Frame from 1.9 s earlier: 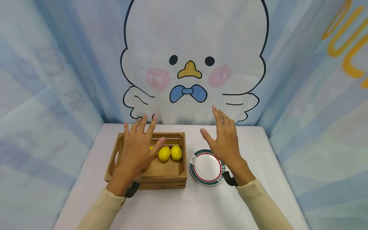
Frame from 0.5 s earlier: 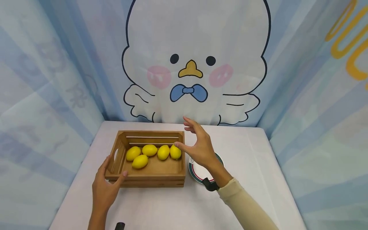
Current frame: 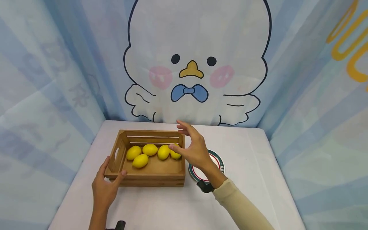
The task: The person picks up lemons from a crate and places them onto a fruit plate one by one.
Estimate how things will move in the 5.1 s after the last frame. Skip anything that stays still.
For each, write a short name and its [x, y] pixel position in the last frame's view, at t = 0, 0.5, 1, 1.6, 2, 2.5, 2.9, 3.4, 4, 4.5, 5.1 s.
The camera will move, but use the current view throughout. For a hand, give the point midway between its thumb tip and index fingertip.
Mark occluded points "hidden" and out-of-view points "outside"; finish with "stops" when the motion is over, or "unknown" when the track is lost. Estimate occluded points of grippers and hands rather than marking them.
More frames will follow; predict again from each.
right hand: [174, 133] [165, 138] [156, 136] [142, 137] [137, 138] [132, 143] [130, 146] [131, 150] [132, 151] [130, 155] [129, 154]

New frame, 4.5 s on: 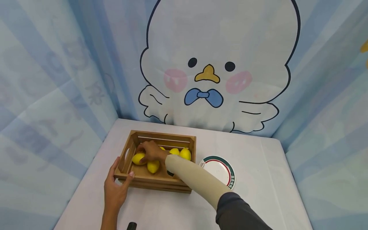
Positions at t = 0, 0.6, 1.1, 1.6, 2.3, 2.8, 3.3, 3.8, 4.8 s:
yellow lemon: [139, 158] [139, 156] [139, 154] [141, 151] [153, 145] [163, 143] [174, 143] [184, 143] [196, 143]
right hand: [140, 156] [139, 155] [138, 153] [142, 149] [152, 142] [162, 142] [175, 140] [185, 140] [198, 140]

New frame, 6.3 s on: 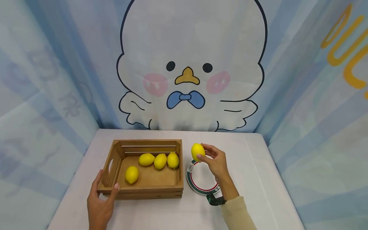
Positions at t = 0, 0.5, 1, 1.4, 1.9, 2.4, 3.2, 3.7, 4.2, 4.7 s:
yellow lemon: [198, 152] [202, 156] [204, 161] [205, 164] stops
right hand: [200, 149] [204, 153] [206, 158] [206, 161] [205, 161] [203, 161] [203, 155] [199, 146] [191, 140] [184, 137]

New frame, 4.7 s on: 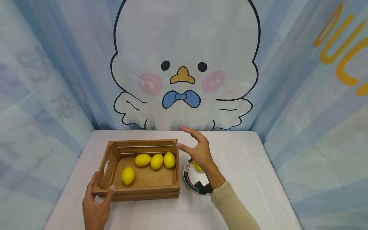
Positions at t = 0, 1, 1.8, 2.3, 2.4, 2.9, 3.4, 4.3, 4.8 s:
right hand: [180, 136] [167, 137] [154, 136] [148, 135] [146, 135] [138, 138] [133, 142] [127, 152] [126, 158]

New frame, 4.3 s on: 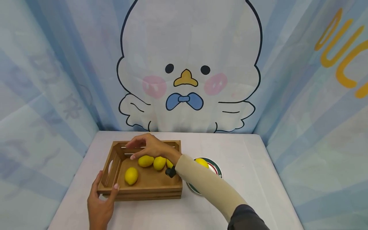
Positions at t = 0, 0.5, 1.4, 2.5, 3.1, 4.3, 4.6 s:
yellow lemon: [131, 176] [131, 176] [131, 176] [131, 176] [128, 174] [123, 173] [123, 170]
right hand: [131, 152] [130, 158] [130, 165] [129, 170] [128, 172] [125, 172] [125, 169]

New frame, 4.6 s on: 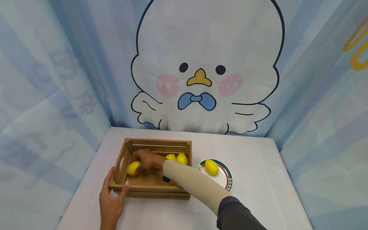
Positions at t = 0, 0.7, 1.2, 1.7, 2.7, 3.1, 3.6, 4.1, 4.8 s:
yellow lemon: [134, 168] [132, 162] [133, 157] [138, 152] [154, 147] [160, 147] [167, 147] [174, 145] [184, 146]
right hand: [136, 167] [134, 161] [135, 157] [139, 151] [155, 146] [161, 146] [169, 145] [176, 144] [186, 145]

